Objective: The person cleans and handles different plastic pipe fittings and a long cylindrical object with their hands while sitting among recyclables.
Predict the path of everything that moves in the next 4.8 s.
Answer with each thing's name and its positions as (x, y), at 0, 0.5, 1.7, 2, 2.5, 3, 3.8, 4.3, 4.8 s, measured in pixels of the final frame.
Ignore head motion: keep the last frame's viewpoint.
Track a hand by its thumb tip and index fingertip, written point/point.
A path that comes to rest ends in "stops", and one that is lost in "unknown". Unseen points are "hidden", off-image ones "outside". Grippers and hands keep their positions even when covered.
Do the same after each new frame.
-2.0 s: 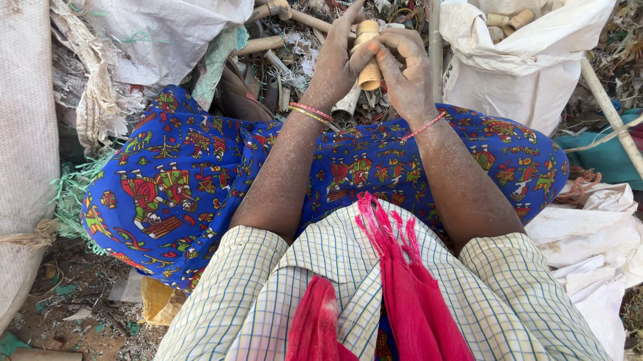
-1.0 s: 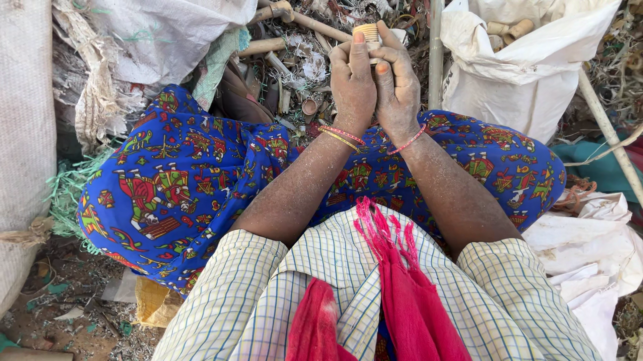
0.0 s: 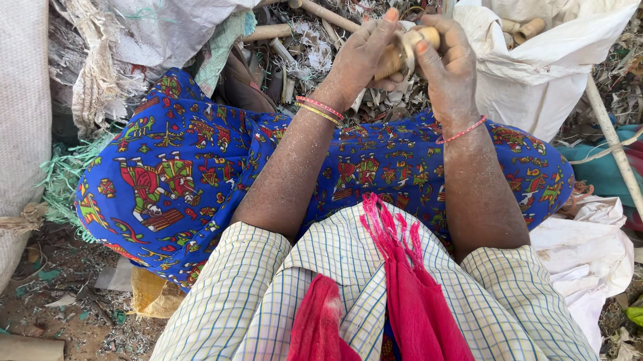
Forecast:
tan threaded pipe fitting: (404, 52) (386, 36) (386, 43) (373, 48) (418, 27) (431, 20) (480, 37) (379, 50) (433, 46)
long white plastic tube with black ring: hidden hidden hidden hidden hidden hidden hidden (363, 12) (347, 11)
white plastic end cap: hidden hidden hidden hidden hidden hidden hidden outside (398, 39)
left hand: (392, 19)/(405, 39) (392, 29)/(373, 17) (406, 45)/(384, 27) (386, 26)/(381, 27) (349, 48)/(340, 46) (300, 32)/(286, 31) (410, 39)/(401, 36) outside outside
right hand: (419, 41)/(424, 17) (392, 49)/(400, 57) (411, 44)/(395, 52) (396, 39)/(394, 28) (443, 18)/(429, 15) (453, 4)/(428, 14) (486, 36)/(506, 10) (385, 46)/(391, 27) (452, 49)/(440, 24)

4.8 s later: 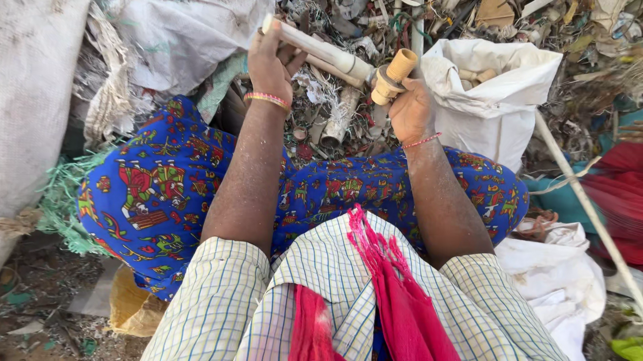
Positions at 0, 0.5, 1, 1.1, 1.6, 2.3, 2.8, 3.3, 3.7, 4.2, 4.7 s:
tan threaded pipe fitting: (393, 77) (362, 100) hidden hidden hidden hidden hidden hidden hidden hidden hidden
long white plastic tube with black ring: (320, 48) (313, 32) (319, 34) (325, 43) (361, 42) (367, 69) (355, 97) (357, 99) (359, 91) (352, 110) (363, 111)
white plastic end cap: (364, 71) (365, 44) (368, 54) (370, 69) (344, 45) (354, 15) (347, 39) (348, 42) (347, 38) (340, 61) (350, 58)
left hand: (271, 25)/(277, 21) (264, 21)/(267, 16) (272, 15)/(292, 18) (278, 15)/(299, 17) (360, 65)/(361, 39) (350, 39)/(344, 21) (349, 40)/(357, 32) (353, 44)/(359, 35) (356, 46)/(359, 34) (362, 56)/(354, 64) (352, 55)/(372, 41)
right hand: (408, 80)/(398, 60) (363, 116)/(360, 95) (443, 72)/(452, 44) (420, 79)/(428, 46) (396, 85)/(376, 76) (373, 82)/(372, 70) (362, 89)/(348, 88) (363, 89)/(351, 92) (364, 79)/(351, 86) (329, 120)/(337, 121) (348, 117)/(348, 116)

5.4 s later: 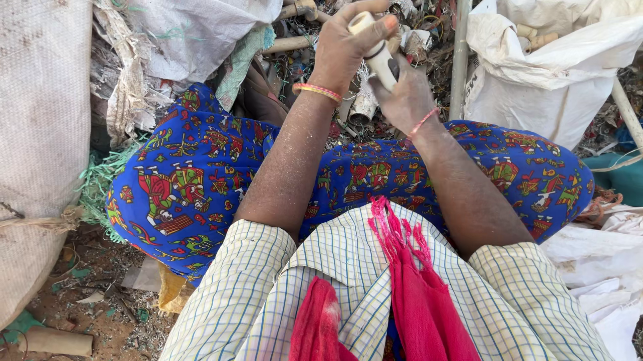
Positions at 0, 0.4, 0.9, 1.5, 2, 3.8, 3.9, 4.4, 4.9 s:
long white plastic tube with black ring: (385, 72) (388, 82) (396, 89) (388, 61) (411, 62) (394, 81) (396, 80) (392, 71) (384, 57)
white plastic end cap: (363, 25) (374, 14) (393, 16) (360, 22) (371, 27) hidden (373, 23) (371, 4) (364, 12)
left hand: (392, 23)/(390, 7) (383, 25)/(386, 5) (384, 28)/(399, 6) (352, 3)/(362, 6) (365, 8)/(377, 22) (347, 20)/(352, 33) (348, 19)/(357, 27) (365, 8)/outside (378, 13)/outside
right hand: (366, 83)/(378, 72) (366, 89)/(368, 81) (379, 92)/(370, 90) (373, 84)/(376, 68) (391, 60)/(395, 40) (395, 65)/(381, 63) (395, 63)/(385, 55) (392, 62)/(382, 58) (383, 70)/(386, 54)

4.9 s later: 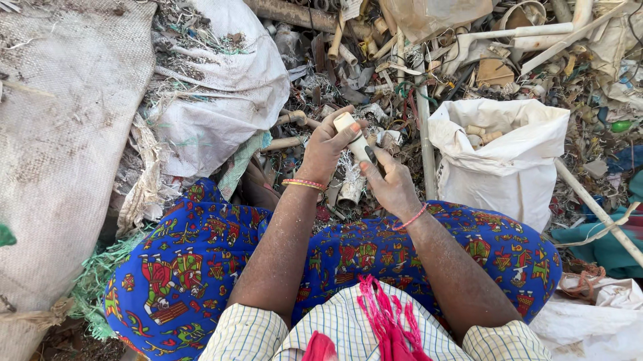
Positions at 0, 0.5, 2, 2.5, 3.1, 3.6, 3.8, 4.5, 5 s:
long white plastic tube with black ring: (363, 153) (373, 167) (369, 152) (367, 152) (369, 168) stops
white plastic end cap: (345, 123) (359, 116) (352, 120) (354, 120) (356, 116) (352, 114) stops
right hand: (363, 163)/(365, 151) (373, 156)/(363, 151) (364, 162)/(371, 146) (365, 162)/(371, 145) (375, 155)/(359, 148) (367, 154)/(358, 147) stops

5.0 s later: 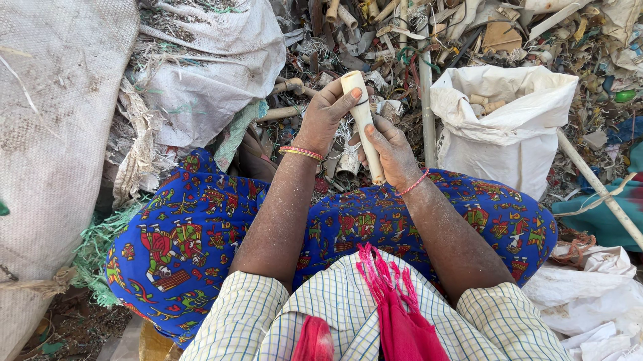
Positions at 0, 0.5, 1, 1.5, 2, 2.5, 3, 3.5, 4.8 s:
long white plastic tube with black ring: (368, 135) (426, 93) (361, 123) (341, 119) (353, 139) (347, 126) (352, 136) stops
white plastic end cap: (353, 81) (418, 21) (341, 90) (316, 79) (334, 85) (330, 82) (334, 82) stops
left hand: (355, 87)/(360, 75) (340, 74)/(351, 61) (346, 82)/(349, 74) (317, 69)/(324, 64) (330, 78)/(341, 73) (339, 77)/(343, 73) stops
right hand: (370, 123)/(357, 113) (434, 95)/(426, 76) (354, 144)/(365, 115) (348, 146)/(355, 136) (364, 135)/(338, 156) (349, 140)/(346, 149) (363, 137)/(344, 156) stops

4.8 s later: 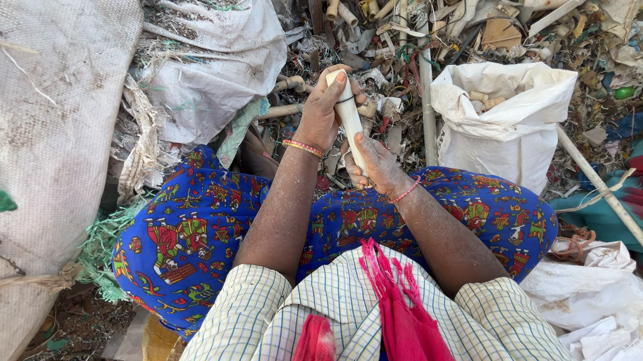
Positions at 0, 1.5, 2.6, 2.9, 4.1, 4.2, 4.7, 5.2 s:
long white plastic tube with black ring: (354, 132) (361, 127) (364, 128) (362, 131) (361, 126) (365, 126) (371, 126) (370, 127)
white plastic end cap: (338, 80) (353, 75) (358, 74) (354, 74) (355, 74) (360, 70) (368, 73) (366, 73)
left hand: (339, 75)/(348, 69) (353, 81)/(363, 72) (358, 81)/(368, 72) (354, 81)/(365, 70) (354, 81)/(366, 75) (355, 82)/(369, 79) (362, 91)/(371, 85) (361, 90)/(369, 84)
right hand: (362, 132)/(343, 152) (370, 127)/(354, 144) (373, 127)/(357, 146) (372, 126)/(356, 144) (374, 126)/(355, 143) (376, 125)/(356, 142) stops

